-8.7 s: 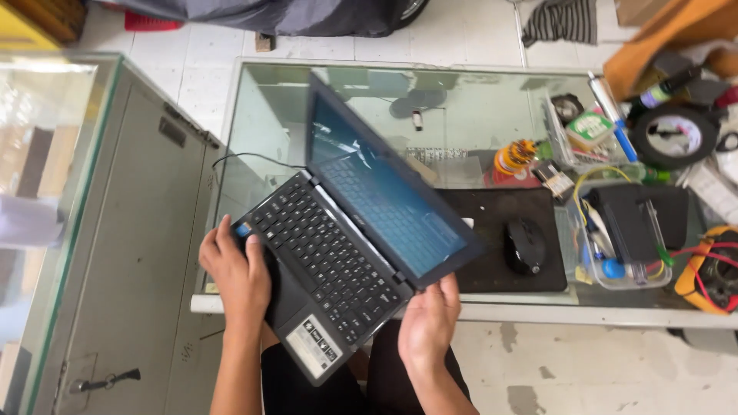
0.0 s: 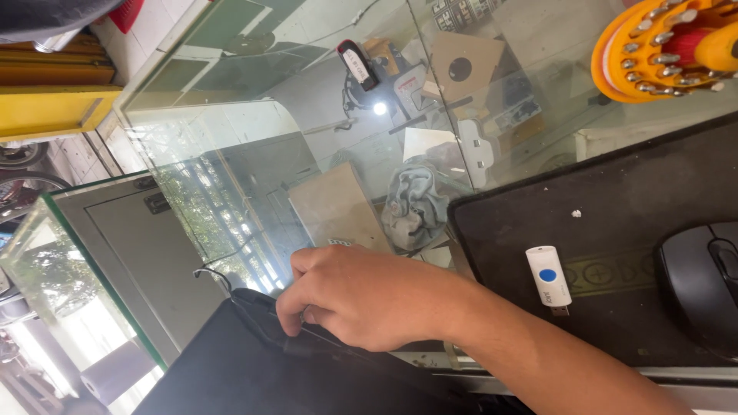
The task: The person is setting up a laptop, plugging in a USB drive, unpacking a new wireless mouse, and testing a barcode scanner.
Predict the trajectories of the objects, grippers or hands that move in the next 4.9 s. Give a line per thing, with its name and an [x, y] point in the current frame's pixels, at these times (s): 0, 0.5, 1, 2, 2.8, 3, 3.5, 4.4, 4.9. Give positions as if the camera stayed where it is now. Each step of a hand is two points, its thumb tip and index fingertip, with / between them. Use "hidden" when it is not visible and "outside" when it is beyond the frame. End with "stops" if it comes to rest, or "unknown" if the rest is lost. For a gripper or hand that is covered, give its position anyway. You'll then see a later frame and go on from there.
black Acer laptop: hidden hidden [282, 362] [289, 367] [360, 353] [366, 349] [362, 353] [288, 276] [268, 310]
small dark USB drive: hidden [309, 308] [309, 301] [330, 302] [339, 301] hidden hidden hidden hidden
right hand: [308, 310]/[293, 339] [330, 300]/[304, 331] [320, 300]/[308, 313] [336, 291]/[325, 301] [347, 302]/[332, 295] [352, 290]/[346, 292] outside/[553, 412] [417, 9]/outside [243, 161]/[328, 6]

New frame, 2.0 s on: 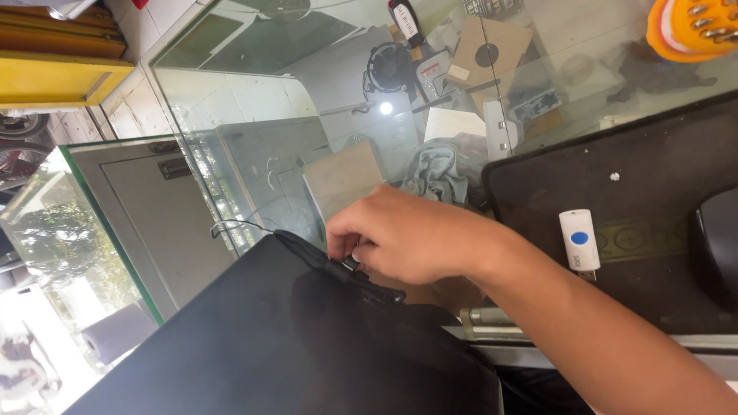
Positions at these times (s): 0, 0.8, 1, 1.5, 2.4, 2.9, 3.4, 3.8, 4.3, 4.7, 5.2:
black Acer laptop: [288, 346] [370, 325] [382, 313] [380, 314] [316, 223] [296, 250] [304, 266] stops
black wireless mouse: [721, 248] [721, 248] [721, 248] [721, 248] [721, 248] [721, 248] [721, 248] [721, 248] [732, 266] [722, 286] outside
left hand: [250, 296]/[259, 278] [252, 320]/[264, 294] [242, 327]/[263, 302] [251, 304]/[268, 291] [284, 310]/[298, 315] [283, 313]/[297, 325] [260, 324]/[283, 326] [317, 342]/[318, 341] [368, 332]/[341, 317] [370, 330]/[342, 317] [381, 315]/[347, 308]
right hand: [357, 253]/[345, 263] [365, 269]/[350, 262] [371, 256]/[364, 259] outside/[578, 374] outside [320, 63]/outside [452, 360]/[463, 343] [630, 391]/outside [681, 300]/[709, 257] [681, 307]/[714, 264] [403, 366]/[392, 342]

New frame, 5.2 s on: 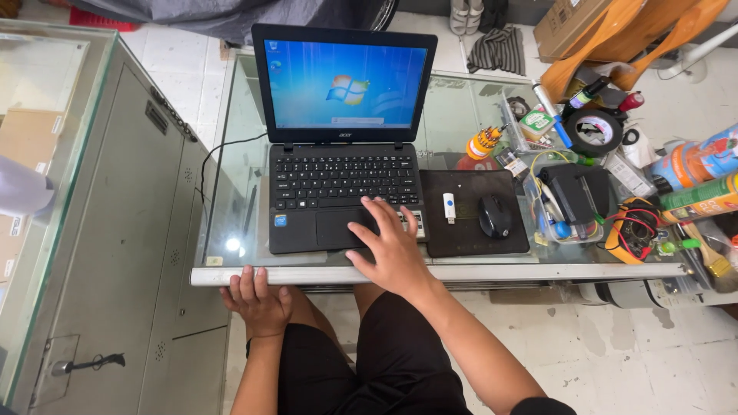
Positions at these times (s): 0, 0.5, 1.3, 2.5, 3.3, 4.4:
black Acer laptop: [344, 145] [344, 145] [344, 145] [344, 145] [338, 160] [359, 172]
left hand: [286, 288]/[262, 268] [283, 287]/[262, 269] [283, 285]/[262, 267] [289, 247]/[261, 226] [249, 200]/[235, 200] [421, 62]/[406, 21]
right hand: [350, 253]/[352, 228] [345, 248]/[352, 222] [346, 246]/[356, 222] [392, 214]/[403, 199] [405, 214]/[405, 200] [390, 236]/[389, 220]

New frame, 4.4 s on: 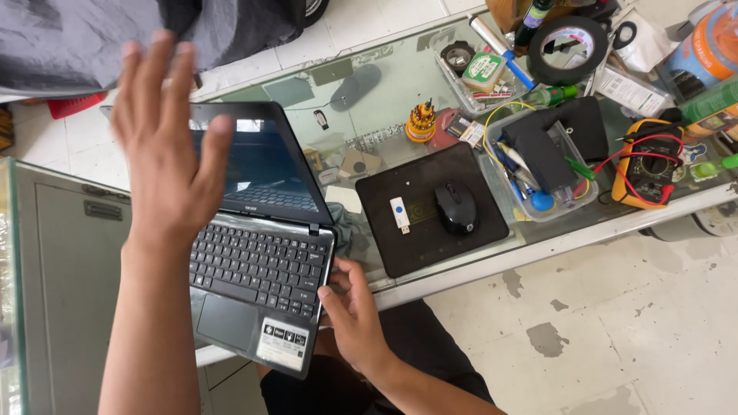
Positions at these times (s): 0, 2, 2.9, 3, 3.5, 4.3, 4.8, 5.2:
black Acer laptop: [256, 236] hidden [220, 150] [218, 159] [220, 187] [207, 221] [238, 247] [243, 211]
right hand: [322, 288]/[325, 262] [247, 210]/[236, 204] [254, 213]/[245, 217] [252, 214]/[241, 217] [251, 207]/[260, 202] [286, 121]/[278, 116] [327, 182]/[317, 179] [310, 98]/[293, 94]

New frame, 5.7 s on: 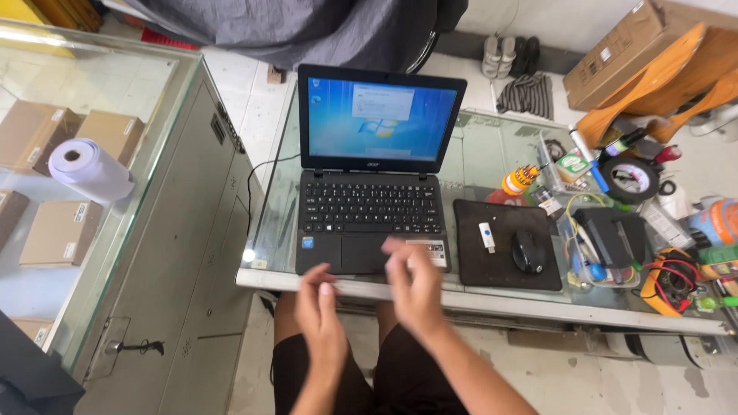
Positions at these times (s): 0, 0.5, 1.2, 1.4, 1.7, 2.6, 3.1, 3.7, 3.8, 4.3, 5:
black wireless mouse: [527, 250] [527, 250] [527, 250] [527, 250] [527, 250] [527, 250] [523, 252] [429, 325] [421, 325] [417, 352] [406, 354]
left hand: [321, 284]/[327, 267] [349, 330]/[359, 344] [360, 322]/[366, 336] [360, 322]/[366, 336] [359, 323]/[366, 336] [358, 335]/[368, 326] [369, 336]/[376, 331] [427, 329]/[426, 300] [420, 323]/[421, 304] [399, 321]/[429, 313] [431, 376]/[413, 324]
right hand: [401, 251]/[391, 253] [367, 272]/[378, 250] [364, 273]/[370, 252] [364, 273]/[369, 254] [364, 275]/[370, 254] [430, 277]/[437, 264] [516, 258]/[538, 241] [456, 286]/[440, 305] [452, 292]/[437, 303] [441, 325]/[431, 313] [437, 337]/[427, 340]

